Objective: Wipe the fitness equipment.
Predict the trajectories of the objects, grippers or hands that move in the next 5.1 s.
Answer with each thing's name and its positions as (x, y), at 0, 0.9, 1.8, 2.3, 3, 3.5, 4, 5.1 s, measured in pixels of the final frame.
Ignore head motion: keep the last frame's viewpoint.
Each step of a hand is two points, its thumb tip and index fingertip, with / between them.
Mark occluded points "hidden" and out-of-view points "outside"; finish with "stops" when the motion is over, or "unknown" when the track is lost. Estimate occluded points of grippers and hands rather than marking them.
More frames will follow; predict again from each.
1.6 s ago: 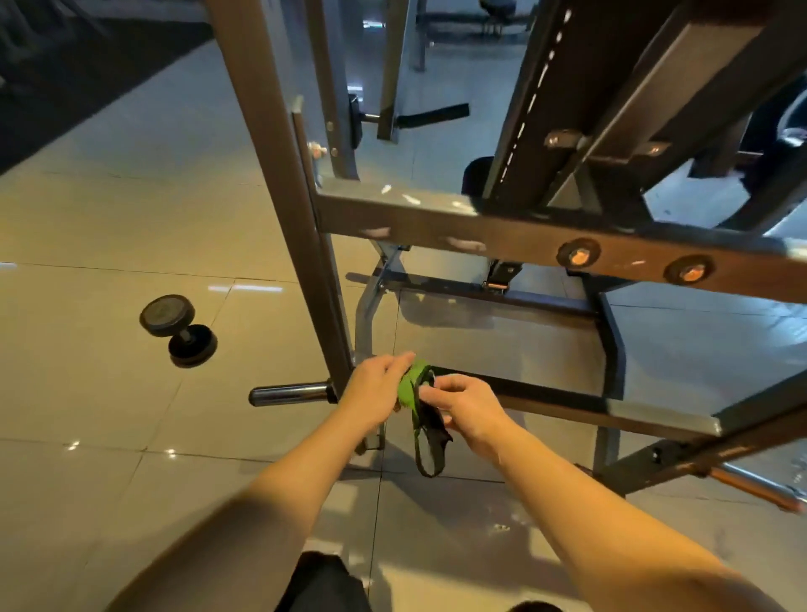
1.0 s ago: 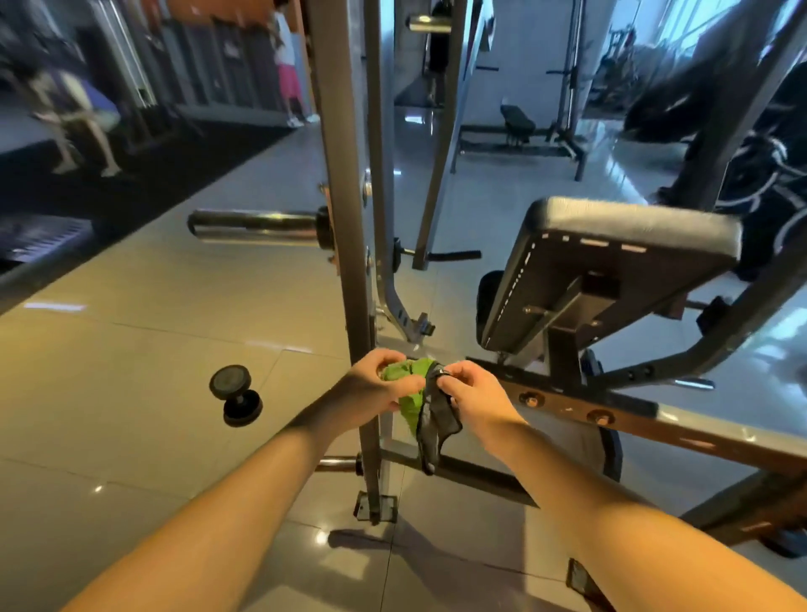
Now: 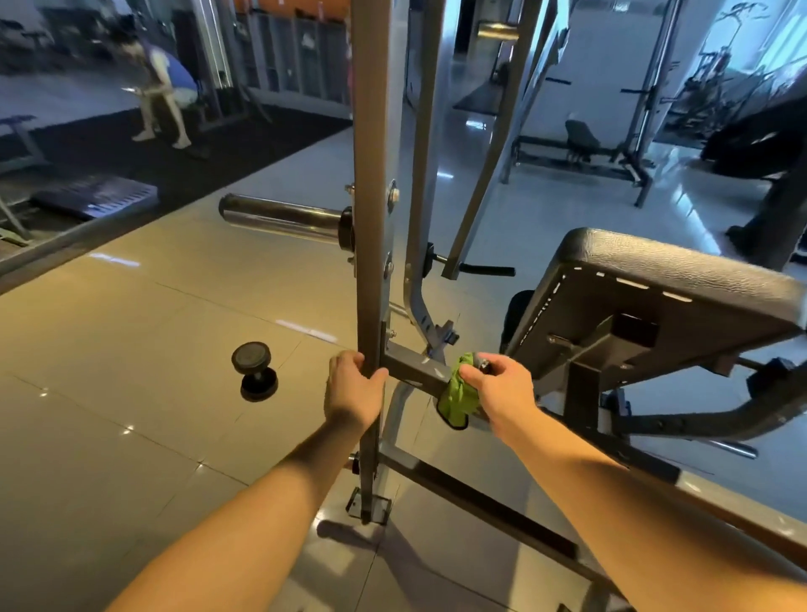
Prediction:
green and gray cleaning cloth: (462, 392) (443, 372) (429, 356) (425, 365) (478, 383) (459, 377) (595, 428) (651, 460)
left hand: (385, 369)/(365, 357) (394, 344)/(372, 360) (390, 352)/(372, 361) (399, 355)/(364, 352) (458, 376)/(455, 372) (439, 367)/(438, 368) (452, 368)/(451, 372) (502, 393)/(500, 393)
right hand: (457, 369)/(464, 367) (448, 382)/(443, 366) (426, 382)/(420, 370) (426, 387)/(420, 364) (482, 393)/(479, 376) (460, 390)/(458, 375) (591, 445)/(592, 436) (658, 472)/(665, 471)

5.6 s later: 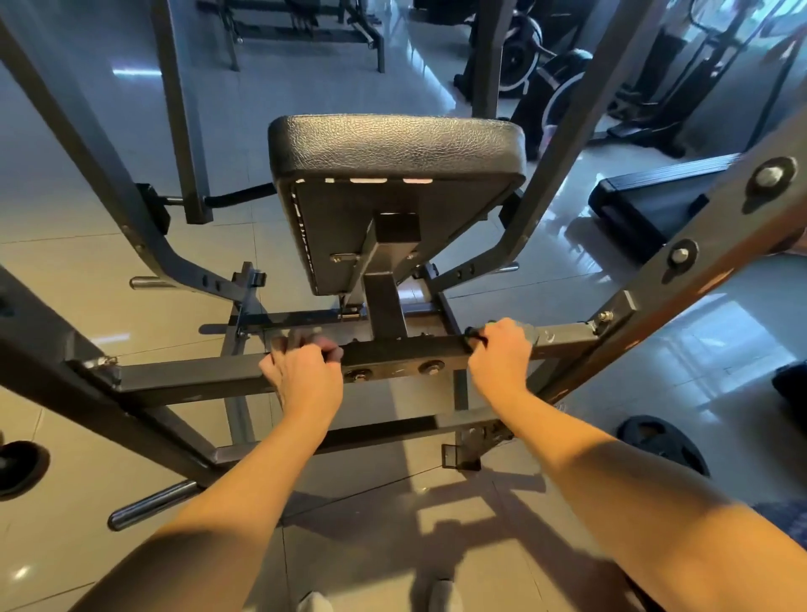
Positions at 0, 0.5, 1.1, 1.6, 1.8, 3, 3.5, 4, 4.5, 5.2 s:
green and gray cleaning cloth: (474, 336) (504, 329) (546, 327) (562, 325) (495, 340) (515, 374) (492, 378) (479, 377) (522, 359) (475, 384)
left hand: (334, 350)/(335, 349) (382, 346)/(386, 347) (418, 348)/(421, 347) (445, 348)/(449, 348) (446, 346)/(449, 346) (440, 356)/(441, 350) (443, 358)/(442, 350) (443, 355)/(440, 349) (440, 356)/(441, 349) (400, 358)/(399, 350)
right hand: (483, 344)/(484, 343) (503, 338)/(497, 335) (551, 334)/(540, 329) (563, 336)/(553, 329) (502, 343)/(494, 338) (528, 362)/(538, 357) (499, 365)/(509, 361) (488, 366)/(494, 365) (530, 354)/(536, 354) (490, 370)/(498, 365)

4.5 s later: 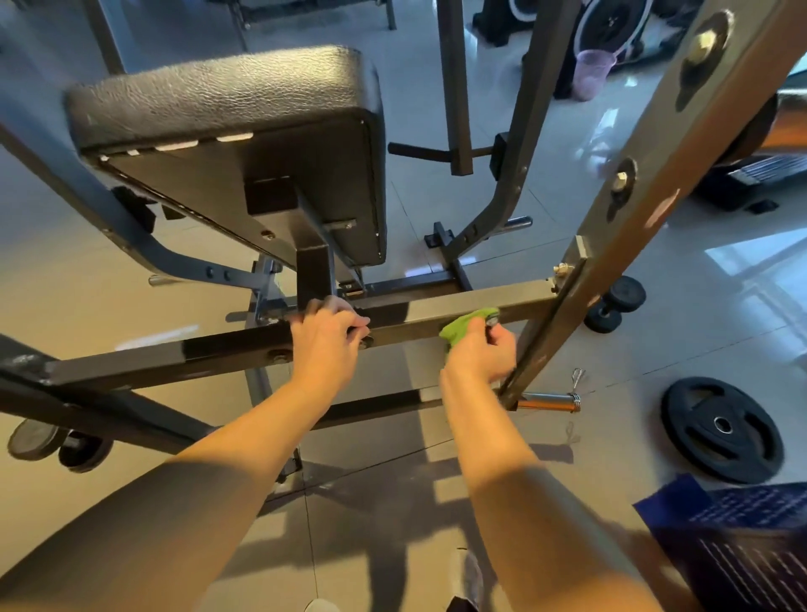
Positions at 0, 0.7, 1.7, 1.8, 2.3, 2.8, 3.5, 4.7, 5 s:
green and gray cleaning cloth: (464, 327) (413, 358) (379, 372) (361, 375) (303, 387) (323, 384) (178, 397) (103, 387) (94, 397)
left hand: (363, 331)/(366, 323) (319, 336)/(319, 328) (250, 349)/(251, 343) (243, 347)/(245, 342) (222, 350)/(224, 340) (222, 348)/(223, 341) (130, 371)/(135, 363) (110, 390)/(93, 390) (82, 394)/(53, 398)
right hand: (474, 321)/(480, 320) (428, 341)/(438, 335) (387, 354)/(391, 349) (373, 361)/(377, 355) (332, 370)/(333, 362) (339, 376)/(345, 367) (194, 380)/(204, 377) (227, 359)/(220, 339) (227, 359)/(217, 337)

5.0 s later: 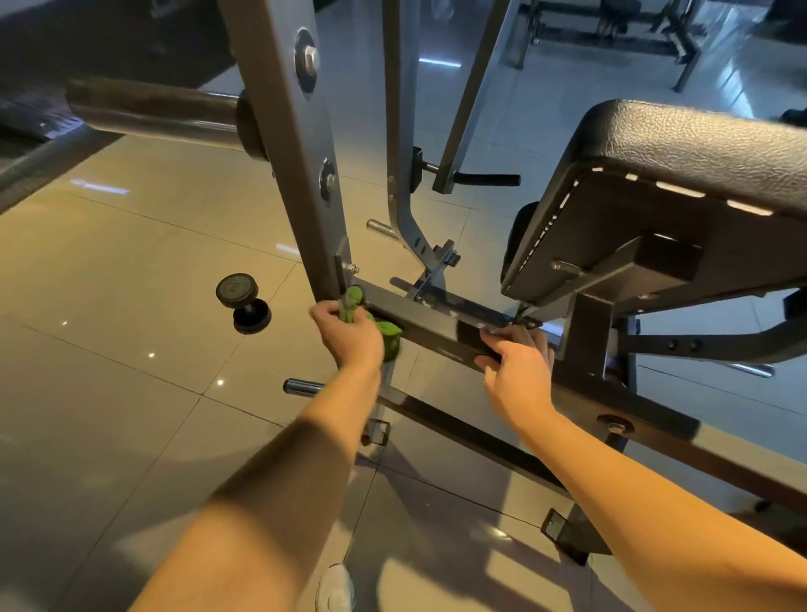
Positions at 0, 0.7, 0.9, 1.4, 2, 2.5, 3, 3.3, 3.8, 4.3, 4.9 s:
green and gray cleaning cloth: (371, 322) (375, 325) (438, 358) (422, 349) (480, 380) (500, 393) (478, 382) (410, 344) (391, 327) (386, 325) (515, 204)
left hand: (366, 314)/(348, 305) (374, 330)/(370, 320) (421, 354)/(419, 348) (415, 352)/(416, 343) (456, 377)/(464, 372) (474, 387)/(483, 382) (461, 380)/(472, 372) (394, 351)/(398, 337) (376, 338)/(383, 319) (378, 282)/(382, 264) (522, 179)/(543, 70)
right hand: (480, 356)/(480, 331) (480, 359)/(478, 333) (478, 356)/(478, 332) (481, 358)/(479, 334) (502, 368)/(497, 344) (503, 366)/(497, 342) (502, 368)/(495, 344) (504, 365)/(497, 341) (502, 365)/(497, 340) (421, 316)/(423, 280) (525, 156)/(541, 158)

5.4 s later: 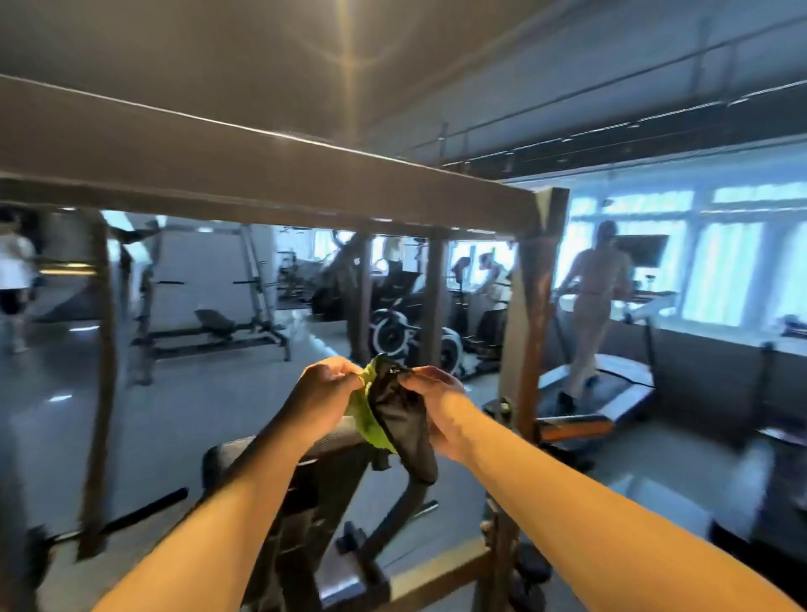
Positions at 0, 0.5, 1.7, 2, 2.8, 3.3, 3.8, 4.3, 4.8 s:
green and gray cleaning cloth: (392, 414) (500, 385) (532, 325) (536, 292) (530, 345) (527, 369) (534, 372) (557, 379) (556, 406)
left hand: (360, 383)/(365, 386) (493, 357)/(495, 349) (521, 316)/(514, 303) (520, 319)/(509, 304) (513, 346)/(503, 334) (513, 359)/(504, 344) (512, 362)/(503, 347) (539, 385)/(540, 380) (550, 391)/(542, 374)
right hand: (396, 383)/(393, 381) (518, 356)/(498, 367) (555, 301)/(548, 308) (546, 263)/(543, 253) (541, 326)/(531, 329) (526, 358)/(524, 358) (531, 361)/(535, 357) (574, 361)/(558, 365) (582, 394)/(585, 384)

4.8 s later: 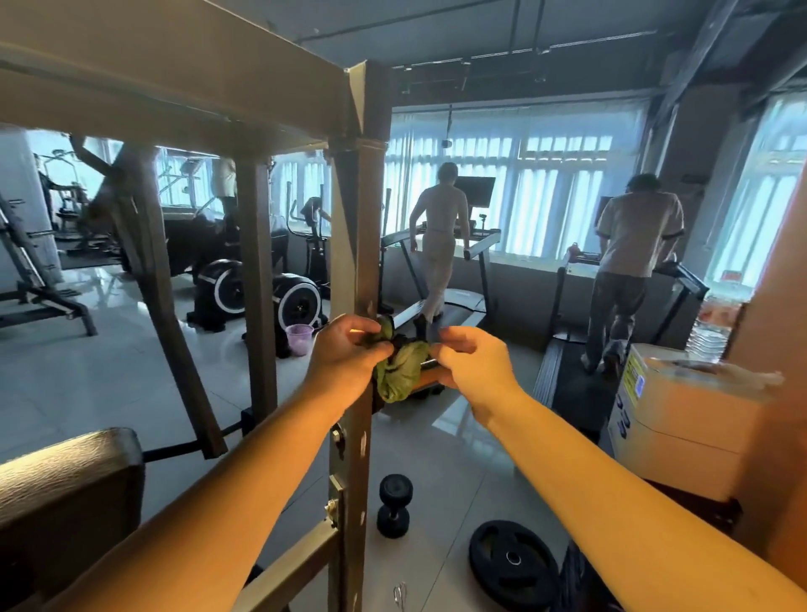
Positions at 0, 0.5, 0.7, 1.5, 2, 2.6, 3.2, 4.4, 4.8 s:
green and gray cleaning cloth: (400, 366) (390, 288) (379, 224) (377, 366) (372, 348) (368, 384) (366, 438) (366, 485) (363, 468)
left hand: (392, 349)/(382, 329) (350, 304)/(355, 309) (346, 308)/(337, 299) (344, 330)/(336, 324) (342, 362)/(336, 356) (344, 408)/(337, 402) (343, 429)/(336, 423) (342, 434)/(334, 430) (357, 482)/(356, 473)
right hand: (429, 346)/(432, 335) (402, 286)/(400, 269) (395, 229)/(392, 227) (370, 369)/(378, 366) (367, 346)/(371, 345) (366, 382)/(370, 387) (361, 443)/(360, 445) (363, 483)/(362, 483) (373, 477)/(376, 448)

